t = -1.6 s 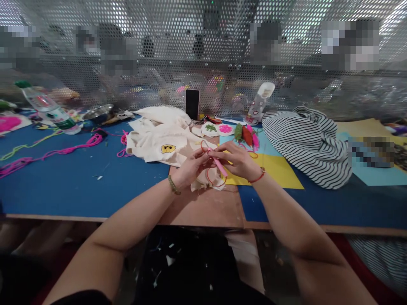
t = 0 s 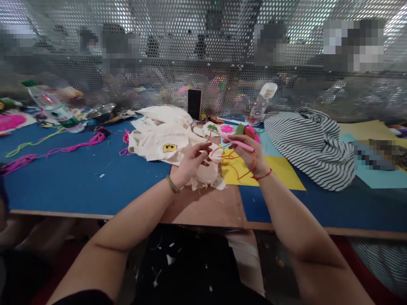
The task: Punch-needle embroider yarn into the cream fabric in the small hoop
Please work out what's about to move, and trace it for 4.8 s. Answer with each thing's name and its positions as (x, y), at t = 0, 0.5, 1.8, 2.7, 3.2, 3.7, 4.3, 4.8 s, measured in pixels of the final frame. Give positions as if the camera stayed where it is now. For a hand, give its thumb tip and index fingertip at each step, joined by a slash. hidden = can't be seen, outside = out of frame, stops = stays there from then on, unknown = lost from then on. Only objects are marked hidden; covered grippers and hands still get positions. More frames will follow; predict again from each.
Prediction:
pink punch needle: (242, 145) (230, 153) (200, 136) (202, 137) (220, 152) (270, 129) (249, 136) (248, 138)
small embroidery hoop with cream fabric: (207, 174) (207, 174) (207, 174) (207, 174) (207, 174) (207, 173) (209, 148) (207, 164)
red-orange yarn strand: (233, 166) (232, 171) (221, 152) (234, 156) (244, 157) (239, 159) (236, 157) (236, 157)
left hand: (208, 152)/(212, 146) (203, 147)/(204, 143) (190, 140)/(190, 141) (190, 139)/(191, 139) (207, 148)/(208, 150) (199, 168)/(185, 175) (203, 150)/(198, 149) unknown
right hand: (233, 146)/(228, 139) (225, 156)/(218, 153) (232, 152)/(216, 156) (236, 147)/(232, 150) (211, 157)/(205, 147) (270, 124)/(263, 124) (241, 134)/(238, 134) (241, 135)/(239, 133)

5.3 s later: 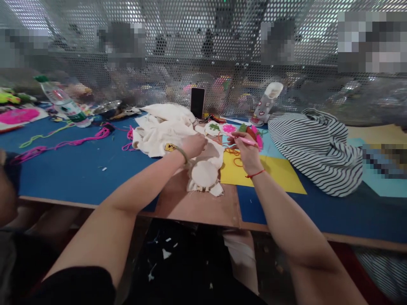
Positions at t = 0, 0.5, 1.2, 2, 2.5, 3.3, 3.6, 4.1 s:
pink punch needle: (245, 141) (247, 140) (244, 142) (245, 141) (246, 141) (236, 143) (239, 142) (240, 143)
large cream cloth with yellow cartoon patch: (169, 136) (171, 141) (171, 141) (171, 141) (171, 141) (164, 133) (174, 143) (172, 143)
left hand: (200, 148)/(203, 148) (192, 245)/(196, 252) (142, 245)/(152, 234) (202, 256)/(205, 251) (183, 280)/(194, 270) (211, 122)/(208, 122) (200, 119)/(201, 123) (194, 169)/(195, 171)
right hand: (234, 136)/(232, 135) (236, 136)/(234, 135) (234, 139)/(232, 137) (234, 138)/(232, 137) (234, 137)/(233, 137) (228, 140)/(227, 148) (232, 138)/(229, 145) (232, 140)/(230, 145)

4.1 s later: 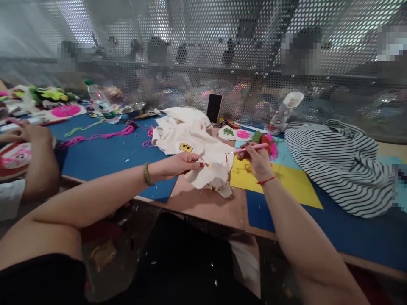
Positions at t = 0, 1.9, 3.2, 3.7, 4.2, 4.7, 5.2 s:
large cream cloth with yellow cartoon patch: (188, 141) (185, 132) (183, 132) (185, 130) (194, 128) stops
thin wooden stick: hidden hidden hidden hidden (212, 112) (223, 116) hidden
left hand: (206, 167)/(207, 170) (202, 150)/(205, 154) (216, 128)/(214, 127) (209, 136)/(210, 139) (210, 115)/(212, 110) (236, 121)/(239, 124) (240, 115)/(245, 114)

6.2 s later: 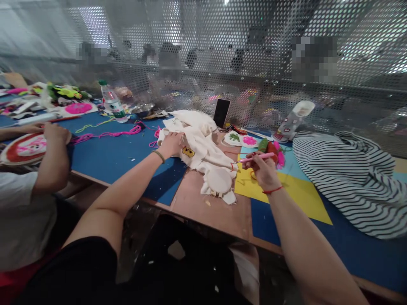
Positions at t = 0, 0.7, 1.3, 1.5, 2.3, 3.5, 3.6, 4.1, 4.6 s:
pink punch needle: (259, 157) (251, 160) (254, 161) (256, 161) (260, 159) (266, 154) (268, 152) (258, 156) (245, 160)
red-orange yarn strand: (252, 175) (252, 175) (252, 175) (252, 175) (252, 175) (252, 175) (252, 175) (244, 169) (267, 168)
left hand: (183, 147)/(186, 139) (189, 137)/(189, 139) (188, 127)/(187, 118) unknown
right hand: (252, 155)/(250, 158) (245, 159)/(241, 163) (246, 159)/(245, 162) (248, 158)/(249, 161) (251, 157)/(251, 159) (261, 151)/(258, 149) (263, 149)/(261, 147) (251, 153)/(250, 152) (237, 160)/(235, 158)

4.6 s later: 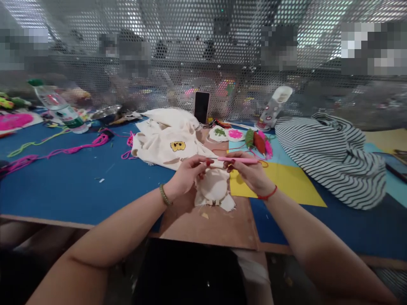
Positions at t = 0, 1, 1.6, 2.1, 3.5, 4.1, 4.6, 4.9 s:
pink punch needle: (239, 160) (247, 157) (245, 159) (252, 159) (248, 160) (249, 164) (247, 162) (250, 162)
small embroidery hoop with cream fabric: (214, 187) (214, 168) (213, 153) (221, 156) (217, 157) (216, 156) (216, 156) (220, 158)
left hand: (213, 164)/(212, 164) (211, 165)/(205, 165) (203, 156)/(196, 158) (213, 167)/(216, 167) (209, 160)/(205, 159) (205, 157)/(205, 156) (206, 158)/(205, 158) (212, 163)/(212, 161)
right hand: (230, 162)/(226, 158) (237, 154)/(233, 152) (233, 156)/(235, 157) (233, 156)/(244, 157) (231, 159)/(240, 161) (229, 164)/(242, 163) (230, 159)/(240, 163) (232, 158)/(243, 160)

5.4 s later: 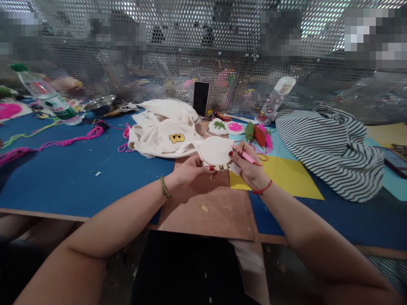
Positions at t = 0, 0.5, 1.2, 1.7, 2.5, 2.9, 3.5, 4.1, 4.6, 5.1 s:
pink punch needle: (247, 156) (252, 154) (250, 156) (250, 155) (250, 154) (251, 152) (254, 152) (262, 147) (251, 151) (249, 151)
small embroidery hoop with cream fabric: (216, 151) (221, 147) (219, 148) (217, 149) (217, 154) (218, 165) (221, 168) (229, 161) (222, 169) (216, 167)
red-orange yarn strand: (263, 158) (264, 160) (264, 159) (264, 158) (264, 159) (265, 162) (268, 166) (275, 165) (266, 164) (265, 162)
left hand: (217, 170)/(218, 163) (215, 166)/(211, 169) (212, 166)/(209, 174) (210, 157)/(210, 156) (209, 156)/(211, 154) (214, 161)/(215, 162) (215, 163)/(219, 158) (210, 156)/(209, 157) (213, 161)/(212, 154) (211, 157)/(210, 152)
right hand: (228, 153)/(240, 155) (233, 150)/(245, 151) (231, 151)/(244, 153) (232, 150)/(240, 152) (228, 157)/(241, 153) (231, 151)/(242, 150) (230, 151)/(245, 150) (241, 143)/(254, 145) (231, 150)/(244, 150) (231, 151)/(242, 150)

